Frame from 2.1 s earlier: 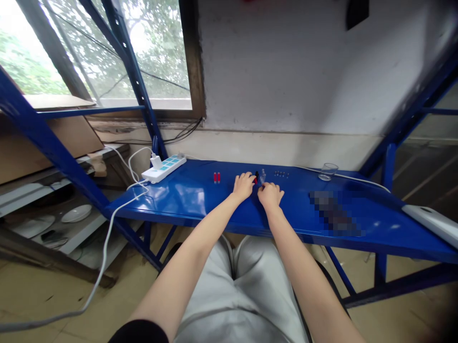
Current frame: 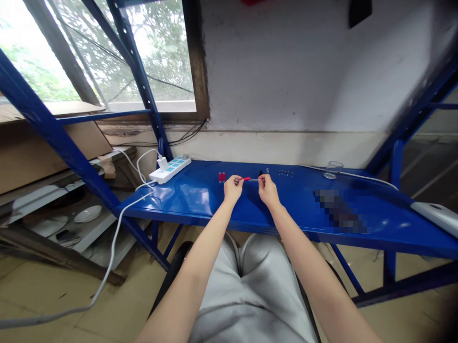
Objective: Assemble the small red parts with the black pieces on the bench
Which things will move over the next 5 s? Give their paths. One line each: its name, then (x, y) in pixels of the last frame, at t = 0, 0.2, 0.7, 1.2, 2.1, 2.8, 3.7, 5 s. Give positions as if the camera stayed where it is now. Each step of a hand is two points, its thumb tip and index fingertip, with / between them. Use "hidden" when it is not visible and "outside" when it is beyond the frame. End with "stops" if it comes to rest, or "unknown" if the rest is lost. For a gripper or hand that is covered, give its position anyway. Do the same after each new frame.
red pen grip sleeve: (245, 179) (245, 179) (246, 178) (251, 180) (255, 178) (230, 177) stops
clear pen barrel: (255, 180) (255, 179) (255, 179) (256, 180) (257, 179) (229, 180) stops
left hand: (242, 180)/(242, 179) (241, 180)/(242, 179) (242, 181)/(244, 177) (248, 182)/(249, 178) (254, 177)/(254, 177) (228, 174)/(231, 175) (227, 174)/(230, 175) (261, 184)/(264, 173)
right hand: (260, 180)/(257, 179) (261, 179)/(259, 177) (260, 179)/(258, 178) (259, 179)/(256, 178) (260, 185)/(258, 176) (258, 185)/(255, 177) (258, 185)/(255, 178) (267, 188)/(268, 180)

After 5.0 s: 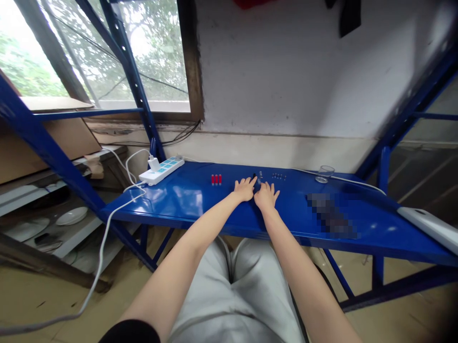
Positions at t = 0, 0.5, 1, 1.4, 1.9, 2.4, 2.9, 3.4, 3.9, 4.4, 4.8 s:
black pen grip sleeve: (254, 176) (254, 180) (250, 183) (237, 184) (238, 185) (238, 185) (237, 182) (238, 182) (239, 181) (245, 182) (245, 181)
clear pen barrel: (260, 176) (260, 176) (260, 176) (260, 176) (260, 176) (260, 176) (248, 180) stops
left hand: (254, 187)/(257, 177) (254, 183)/(254, 179) (246, 183)/(246, 183) (240, 183)/(239, 184) (242, 184)/(240, 185) (241, 184)/(240, 184) (239, 182)/(238, 183) (236, 182)/(235, 182) (235, 182)/(235, 182) (241, 183)/(242, 177) (241, 187)/(244, 174)
right hand: (260, 191)/(261, 183) (261, 193)/(259, 184) (256, 190)/(257, 185) (254, 186)/(255, 183) (254, 186)/(256, 183) (254, 187)/(255, 185) (256, 178)/(254, 177) (256, 178)/(254, 178) (256, 178)/(254, 179) (253, 179)/(252, 180) (249, 186)/(247, 178)

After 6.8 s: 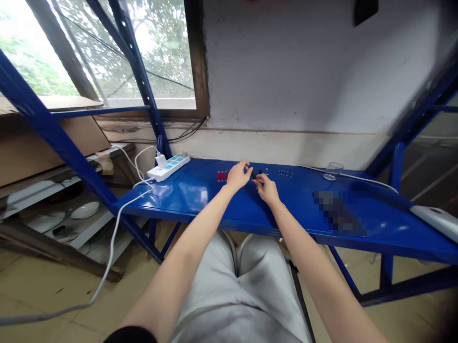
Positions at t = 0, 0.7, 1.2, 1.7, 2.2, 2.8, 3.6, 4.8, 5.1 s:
black pen grip sleeve: (251, 173) (251, 175) (232, 175) stops
clear pen barrel: (253, 176) (252, 177) (231, 180) stops
black pen grip sleeve: (260, 171) (260, 171) (260, 171) (260, 171) (260, 171) (260, 171) (259, 172) (248, 181) (248, 178)
clear pen barrel: (267, 171) (267, 171) (267, 171) (267, 171) (267, 171) (267, 171) (267, 171) (255, 177) (251, 178)
left hand: (251, 169)/(251, 166) (248, 174)/(249, 173) (230, 171)/(234, 174) (227, 171)/(232, 173) (230, 172)/(234, 173) (247, 171)/(250, 168) (246, 182)/(250, 179) (248, 184)/(252, 178) (245, 181)/(248, 178)
right hand: (255, 180)/(254, 179) (253, 182)/(251, 179) (254, 182)/(252, 176) (254, 182)/(252, 176) (255, 182)/(252, 176) (266, 181)/(263, 178) (258, 175)/(264, 170) (253, 184)/(249, 174) (253, 180)/(248, 175)

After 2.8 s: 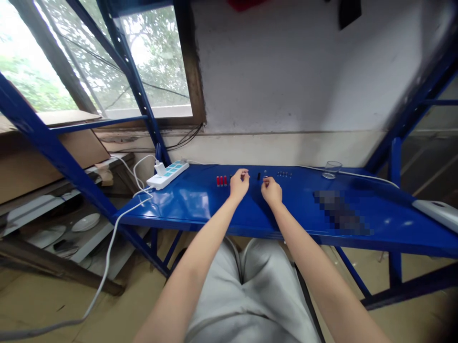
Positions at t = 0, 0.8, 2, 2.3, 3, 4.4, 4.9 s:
black pen grip sleeve: (258, 176) (258, 175) (247, 185) (246, 182) (244, 179) (254, 178) (240, 179)
clear pen barrel: (266, 174) (266, 174) (254, 180) (251, 182) (252, 179) (257, 178) (239, 183)
left hand: (246, 175)/(249, 172) (245, 186)/(249, 183) (247, 188)/(251, 182) (245, 185)/(247, 182) (241, 181)/(243, 178) (251, 178)/(253, 176) (238, 176)/(241, 177)
right hand: (265, 184)/(262, 181) (257, 178)/(263, 173) (252, 187)/(248, 178) (252, 184)/(247, 178) (255, 182)/(250, 178) (258, 184)/(256, 171) (258, 184)/(256, 173)

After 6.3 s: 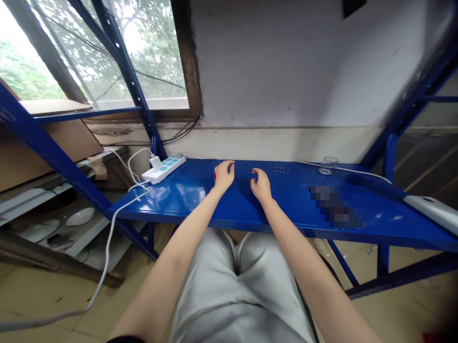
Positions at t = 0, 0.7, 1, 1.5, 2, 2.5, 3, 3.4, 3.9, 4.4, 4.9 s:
black pen grip sleeve: (230, 171) (230, 171) (230, 171) (230, 171) (230, 171) (226, 177) (229, 176) (232, 176) (249, 167) (235, 179) (235, 180)
clear pen barrel: (233, 179) (230, 180) (230, 180) (230, 180) (230, 180) (232, 180) (234, 179) (241, 176) (254, 170) (243, 179) (242, 180)
left hand: (233, 167)/(235, 164) (221, 172)/(226, 175) (219, 172)/(225, 176) (217, 171)/(223, 176) (213, 172)/(220, 175) (214, 172)/(220, 175) (214, 172)/(220, 176) (218, 173)/(224, 176) (237, 180)/(238, 178) (238, 180)/(239, 177) (237, 180)/(238, 183)
right hand: (255, 180)/(252, 169) (254, 179)/(251, 170) (254, 179)/(251, 171) (248, 180)/(244, 178) (230, 181)/(235, 179) (229, 180)/(234, 178) (233, 180)/(237, 177) (240, 178)/(240, 179) (260, 170)/(252, 174) (250, 176)/(247, 181) (248, 177)/(245, 183)

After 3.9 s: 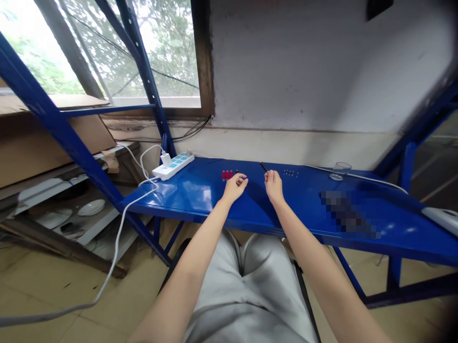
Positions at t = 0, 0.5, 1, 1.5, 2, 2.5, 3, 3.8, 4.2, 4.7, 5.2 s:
black pen grip sleeve: (263, 168) (249, 179) (249, 180) (249, 181) (250, 180) (249, 181) (249, 180) (244, 180) (239, 179) (246, 183) (254, 178)
clear pen barrel: (266, 171) (254, 180) (253, 180) (253, 180) (254, 180) (253, 180) (252, 180) (248, 180) (251, 176) (249, 178) (242, 175)
left hand: (247, 180)/(248, 178) (248, 180)/(249, 177) (247, 180)/(247, 183) (246, 177)/(246, 188) (247, 179)/(247, 181) (246, 177)/(245, 185) (244, 175)/(244, 186) (243, 175)/(242, 183) (237, 171)/(238, 178) (247, 178)/(247, 181) (242, 175)/(245, 176)
right hand: (271, 172)/(262, 175) (260, 177)/(256, 182) (258, 178)/(255, 184) (257, 178)/(254, 184) (258, 177)/(255, 183) (257, 178)/(254, 184) (258, 177)/(255, 184) (251, 182)/(250, 181) (254, 180)/(252, 179) (248, 184)/(247, 185) (250, 183)/(252, 185)

